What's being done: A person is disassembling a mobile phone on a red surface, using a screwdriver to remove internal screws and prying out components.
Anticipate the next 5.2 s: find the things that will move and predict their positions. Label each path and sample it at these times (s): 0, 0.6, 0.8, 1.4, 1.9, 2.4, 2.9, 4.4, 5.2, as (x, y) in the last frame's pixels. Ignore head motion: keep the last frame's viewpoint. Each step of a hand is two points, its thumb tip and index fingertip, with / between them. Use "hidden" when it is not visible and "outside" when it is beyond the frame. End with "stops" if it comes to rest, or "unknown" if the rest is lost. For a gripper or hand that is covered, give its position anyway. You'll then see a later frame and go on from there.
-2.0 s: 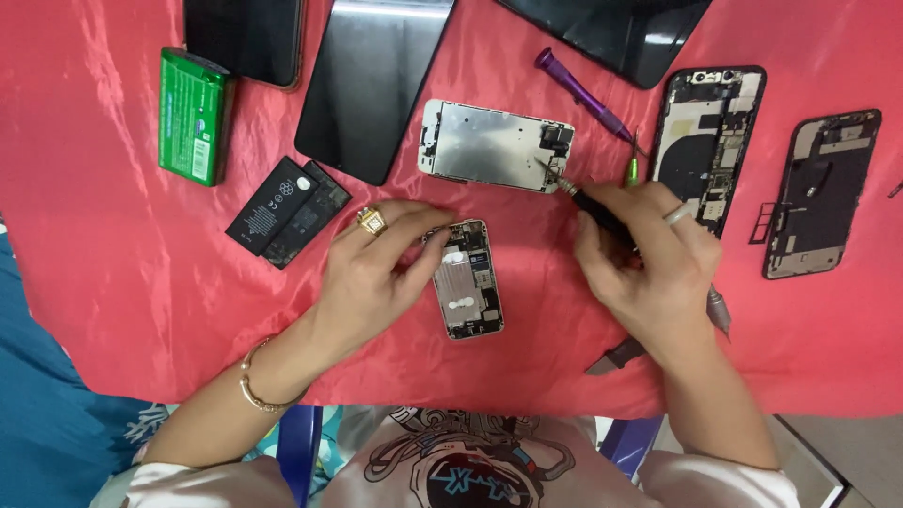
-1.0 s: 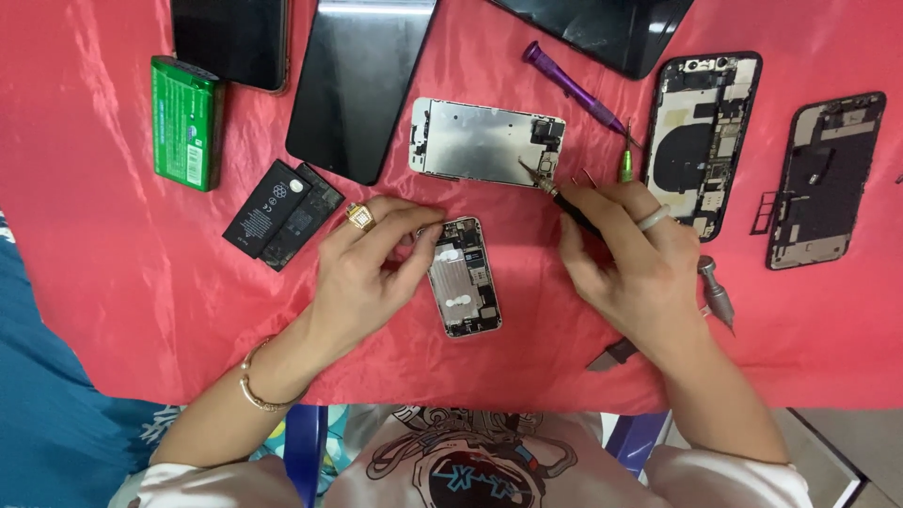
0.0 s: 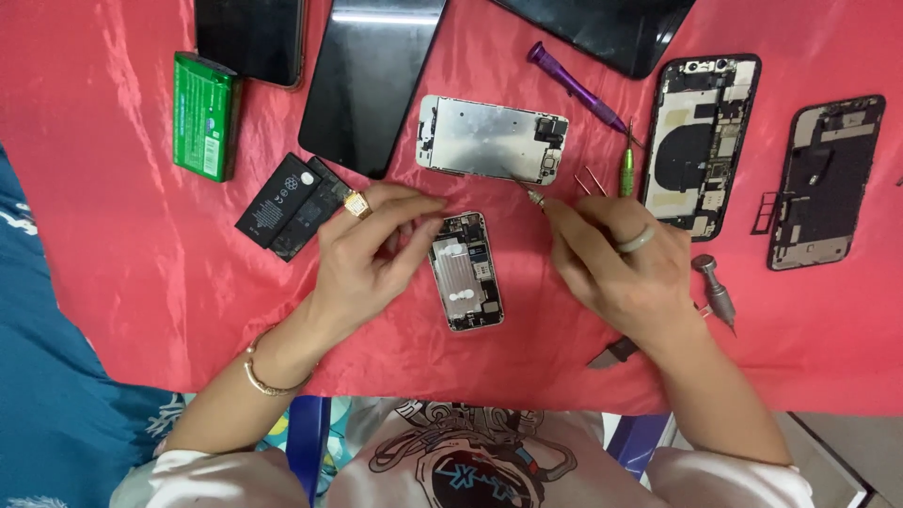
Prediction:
black precision screwdriver: (564, 223) (536, 287) (533, 288) (531, 288) (534, 286) (536, 282) (527, 277) (519, 307) (512, 309)
small opened white phone body: (466, 272) (466, 272) (466, 272) (466, 272) (466, 272) (466, 272) (462, 272) (525, 292) (525, 291)
left hand: (437, 217)/(445, 205) (457, 258)/(470, 250) (455, 257)/(469, 254) (454, 258)/(462, 254) (460, 260)/(464, 256) (461, 265)/(464, 253) (441, 262)/(442, 244) (463, 300)/(461, 275) (473, 301)/(459, 282)
right hand: (565, 216)/(555, 216) (536, 277)/(521, 278) (534, 278)/(519, 280) (531, 279)/(517, 279) (533, 276)/(519, 276) (526, 281)/(515, 269) (512, 271)/(507, 266) (510, 296)/(513, 290) (502, 300)/(506, 291)

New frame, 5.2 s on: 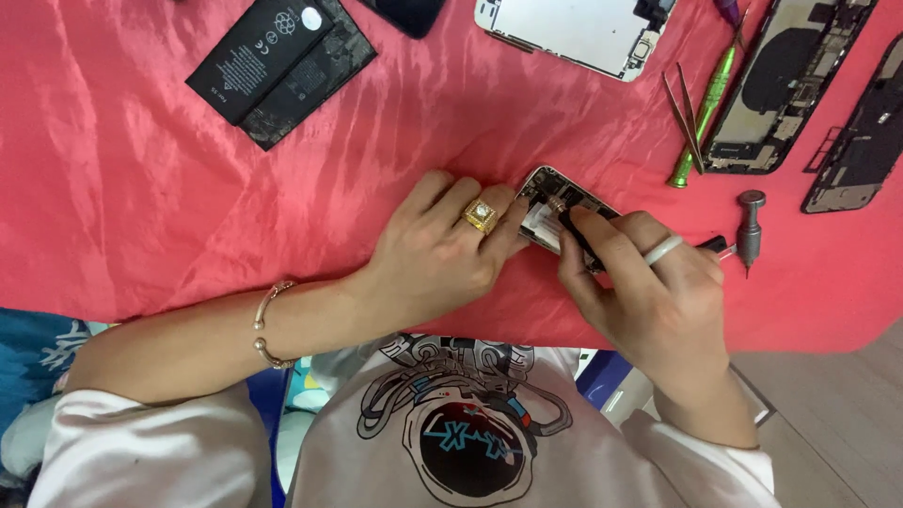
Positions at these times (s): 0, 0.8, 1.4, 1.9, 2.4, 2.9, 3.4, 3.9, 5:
black precision screwdriver: (584, 237) (573, 219) (547, 216) (539, 213) (525, 205) (534, 207) (536, 208) (534, 209) (551, 215)
small opened white phone body: (567, 219) (556, 222) (545, 226) (544, 227) (539, 226) (539, 225) (537, 224) (535, 223) (543, 222)
left hand: (540, 224)/(520, 199) (507, 213)/(506, 205) (488, 215)/(491, 224) (474, 213)/(484, 221) (466, 213)/(475, 229) (465, 212)/(472, 228) (461, 210)/(469, 226) (458, 213)/(474, 215) (464, 211)/(482, 211)
right hand: (569, 225)/(582, 214) (551, 213)/(582, 204) (562, 232)/(572, 220) (528, 230)/(580, 227) (529, 225)/(572, 230) (531, 221)/(576, 229) (523, 216)/(583, 234) (519, 227)/(563, 203) (542, 223)/(577, 209)

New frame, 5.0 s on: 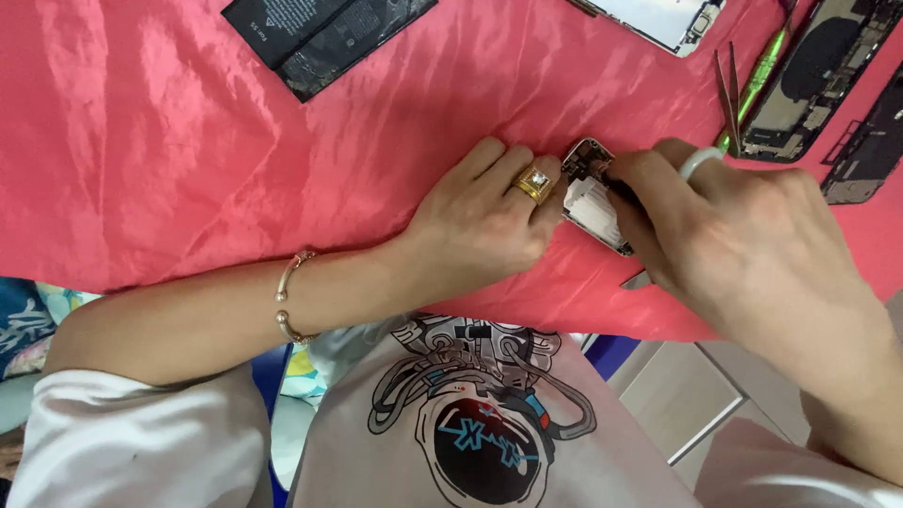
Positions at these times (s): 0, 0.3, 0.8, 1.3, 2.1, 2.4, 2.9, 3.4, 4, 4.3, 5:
black precision screwdriver: (622, 189) (624, 183) (625, 174) (690, 212) (775, 230) (784, 224) (774, 190) (805, 93) (748, 82) (756, 98) (788, 157)
left hand: (544, 178)/(552, 182) (541, 182)/(560, 179) (537, 180)/(551, 178) (555, 177)/(565, 176) (612, 213)/(588, 181) (631, 199)/(641, 157) (727, 166)/(750, 137) outside outside outside (867, 53)/(884, 1)
right hand: (612, 197)/(651, 183) (596, 190)/(661, 190) (601, 169)/(685, 189) (650, 193)/(672, 187) (770, 212)/(747, 206) (768, 209)/(755, 196) (744, 188)/(741, 173) (771, 89)/(799, 70) (725, 78)/(757, 48) (734, 97)/(769, 71) (752, 149)/(789, 135)

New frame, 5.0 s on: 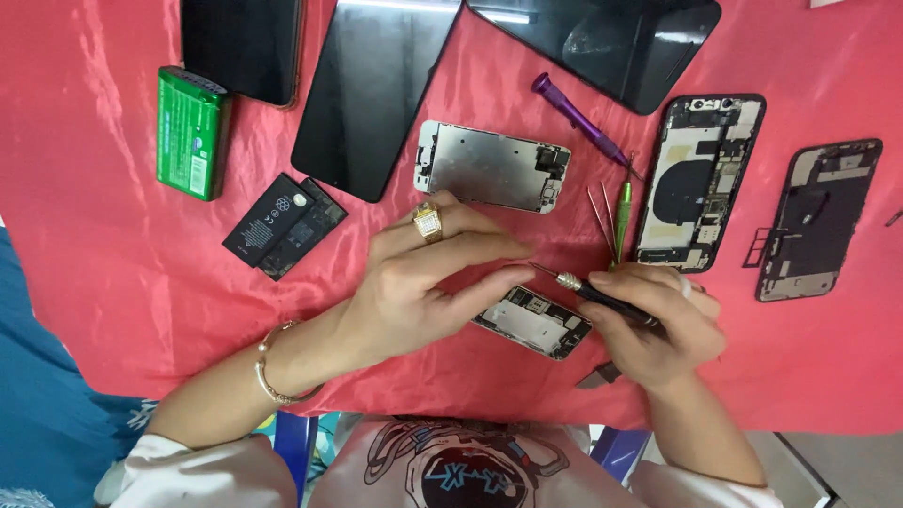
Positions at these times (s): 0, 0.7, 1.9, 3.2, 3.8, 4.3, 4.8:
black precision screwdriver: (607, 301) (605, 304) (607, 303) (607, 340) (584, 396) (547, 365) (525, 342)
left hand: (533, 275)/(524, 250) (527, 269)/(534, 254) (533, 289)/(542, 276) (517, 330)/(513, 324) (483, 374)/(483, 345) (472, 358)/(468, 321) (468, 328)/(454, 317)
right hand: (580, 294)/(602, 284) (577, 303)/(602, 287) (609, 303)/(595, 284) (585, 348)/(607, 325) (558, 392)/(567, 381) (528, 359)/(535, 349) (510, 340)/(518, 325)

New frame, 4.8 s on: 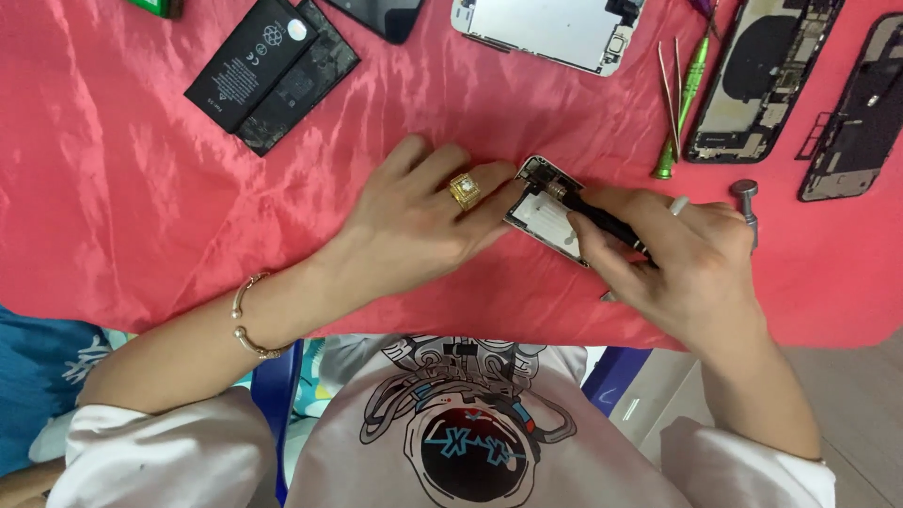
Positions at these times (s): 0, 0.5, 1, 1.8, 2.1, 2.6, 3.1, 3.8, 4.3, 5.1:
black precision screwdriver: (598, 217) (583, 216) (564, 212) (531, 189) (515, 186) (511, 187) (517, 192) (519, 191) (517, 189) (535, 194)
small opened white phone body: (560, 213) (560, 212) (557, 211) (549, 210) stops
left hand: (526, 202)/(513, 184) (513, 195)/(505, 184) (488, 187)/(499, 187) (467, 183)/(484, 188) (459, 185)/(480, 189) (457, 189)/(469, 193) (452, 187)/(464, 192) (453, 184)/(466, 190) (454, 187)/(465, 192) (455, 185)/(473, 181)
right hand: (577, 217)/(590, 197) (565, 215)/(583, 196) (545, 212)/(578, 208) (599, 202)/(588, 222) (597, 207)/(580, 226) (565, 205)/(562, 218) (519, 205)/(561, 199) (511, 199)/(576, 219) (507, 202)/(576, 225) (524, 203)/(586, 218)

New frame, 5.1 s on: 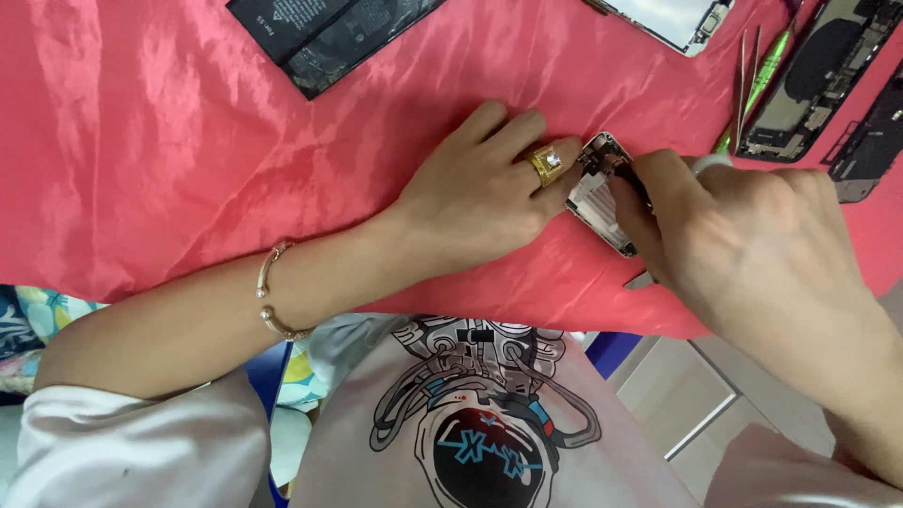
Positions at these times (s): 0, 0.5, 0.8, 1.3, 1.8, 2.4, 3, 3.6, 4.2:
black precision screwdriver: (631, 178) (683, 206) (694, 209) (683, 213) (686, 215) (724, 238) (769, 215) (738, 227) (694, 213)
left hand: (555, 160)/(571, 158) (555, 164)/(577, 163) (582, 165)/(593, 167) (619, 173)/(614, 168) (626, 175)/(619, 166) (647, 205)/(655, 156) (713, 72)/(728, 51) (702, 78)/(712, 49) (644, 164)/(645, 135)
right hand: (616, 186)/(687, 207) (654, 196)/(681, 183) (671, 203)/(678, 181) (664, 205)/(676, 182) (670, 209)/(678, 191) (703, 231)/(711, 218) (750, 205)/(752, 194) (712, 222)/(722, 202) (671, 209)/(687, 189)

